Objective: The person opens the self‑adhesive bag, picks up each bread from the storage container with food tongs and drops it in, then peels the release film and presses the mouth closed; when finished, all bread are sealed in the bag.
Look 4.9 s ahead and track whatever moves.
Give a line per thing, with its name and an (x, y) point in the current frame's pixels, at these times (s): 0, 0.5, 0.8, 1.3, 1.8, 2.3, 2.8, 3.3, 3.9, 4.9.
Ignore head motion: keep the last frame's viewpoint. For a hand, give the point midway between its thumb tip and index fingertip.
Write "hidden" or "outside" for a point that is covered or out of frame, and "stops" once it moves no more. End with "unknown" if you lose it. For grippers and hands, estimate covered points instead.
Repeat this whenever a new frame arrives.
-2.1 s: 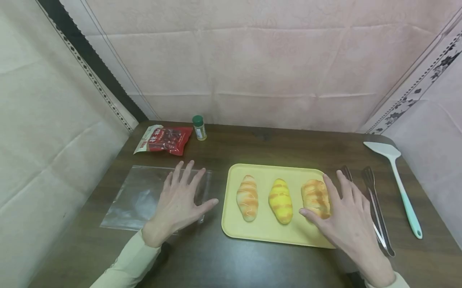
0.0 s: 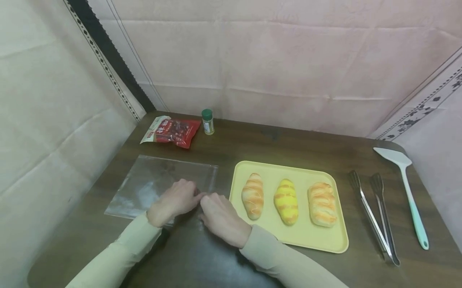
left hand: (198, 201) (198, 199) (198, 196) (193, 194) (193, 192) (187, 195) (183, 197) (186, 195) (189, 194) (193, 193)
right hand: (205, 215) (205, 216) (205, 216) (204, 207) (200, 211) (201, 211) (198, 211) (193, 215) (201, 210) (315, 209)

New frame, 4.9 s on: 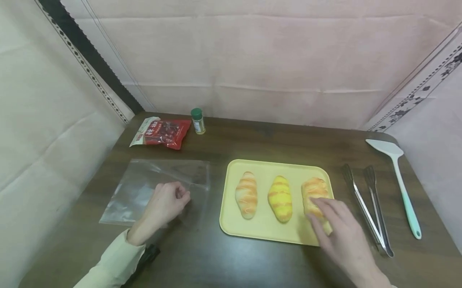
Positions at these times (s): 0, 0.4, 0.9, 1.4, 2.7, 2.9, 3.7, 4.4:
metal food tongs: (370, 210) (370, 210) (368, 206) (370, 204) (303, 219) (288, 223) (267, 222) (270, 224)
right hand: (309, 207) (366, 199) (367, 202) (372, 204) (308, 226) (291, 232) (275, 239) (279, 243)

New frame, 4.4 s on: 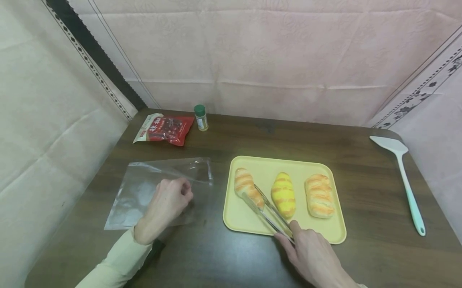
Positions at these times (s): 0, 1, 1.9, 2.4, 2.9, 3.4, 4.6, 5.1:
clear plastic bag: (161, 190) (164, 183) (160, 176) (158, 181) (160, 178) (163, 175) (163, 181) (164, 181)
pale striped croissant bread: (248, 189) (211, 189) (181, 170) (183, 176) (169, 170) (163, 164) stops
metal food tongs: (274, 220) (244, 209) (217, 188) (215, 192) (206, 183) (198, 181) stops
left hand: (187, 191) (187, 188) (190, 186) (181, 182) (190, 183) (198, 186) stops
right hand: (283, 239) (256, 225) (221, 197) (219, 201) (215, 192) (206, 189) stops

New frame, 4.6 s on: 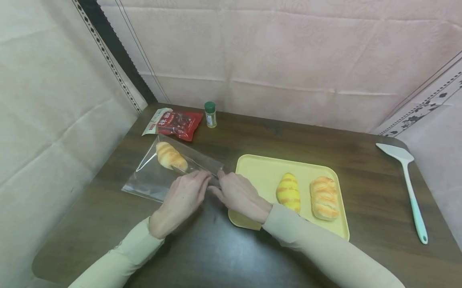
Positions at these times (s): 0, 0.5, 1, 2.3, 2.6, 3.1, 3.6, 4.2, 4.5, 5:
clear plastic bag: (172, 173) (173, 174) (176, 175) (178, 179) stops
metal food tongs: (206, 175) (207, 175) (211, 177) (283, 214) (305, 223) (313, 231) (312, 229) (311, 227) (311, 225) (312, 223)
left hand: (208, 179) (207, 181) (199, 179) (198, 183) stops
right hand: (213, 186) (212, 185) (215, 187) (292, 235) (313, 246) (318, 251) (317, 251) (317, 248) (319, 249) (321, 245)

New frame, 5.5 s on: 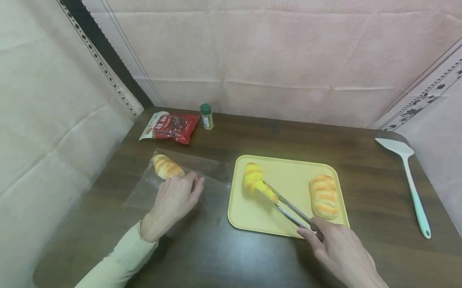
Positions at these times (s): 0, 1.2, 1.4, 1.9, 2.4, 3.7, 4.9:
yellow striped bread: (259, 182) (190, 171) (187, 169) stops
metal food tongs: (292, 212) (222, 186) (219, 184) (214, 180) (222, 177) (271, 203) (348, 235)
right hand: (303, 234) (231, 201) (225, 198) (222, 192) (227, 192) (283, 224) (359, 258)

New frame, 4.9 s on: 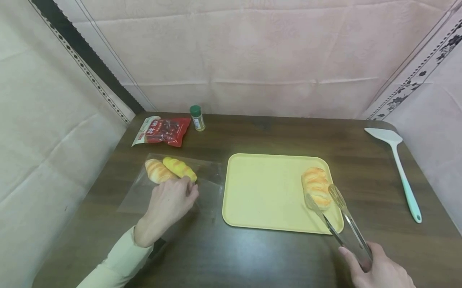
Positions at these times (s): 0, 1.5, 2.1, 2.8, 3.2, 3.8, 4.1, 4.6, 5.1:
rectangular striped bread: (317, 189) (316, 187) (316, 186) (305, 183) (264, 177) (209, 187) (200, 188) (178, 182) (157, 188)
metal food tongs: (341, 226) (338, 225) (340, 222) (334, 217) (302, 207) (249, 197) (234, 193) (215, 188) (207, 188)
right hand: (352, 247) (345, 243) (348, 240) (344, 237) (315, 229) (265, 208) (253, 202) (233, 194) (217, 193)

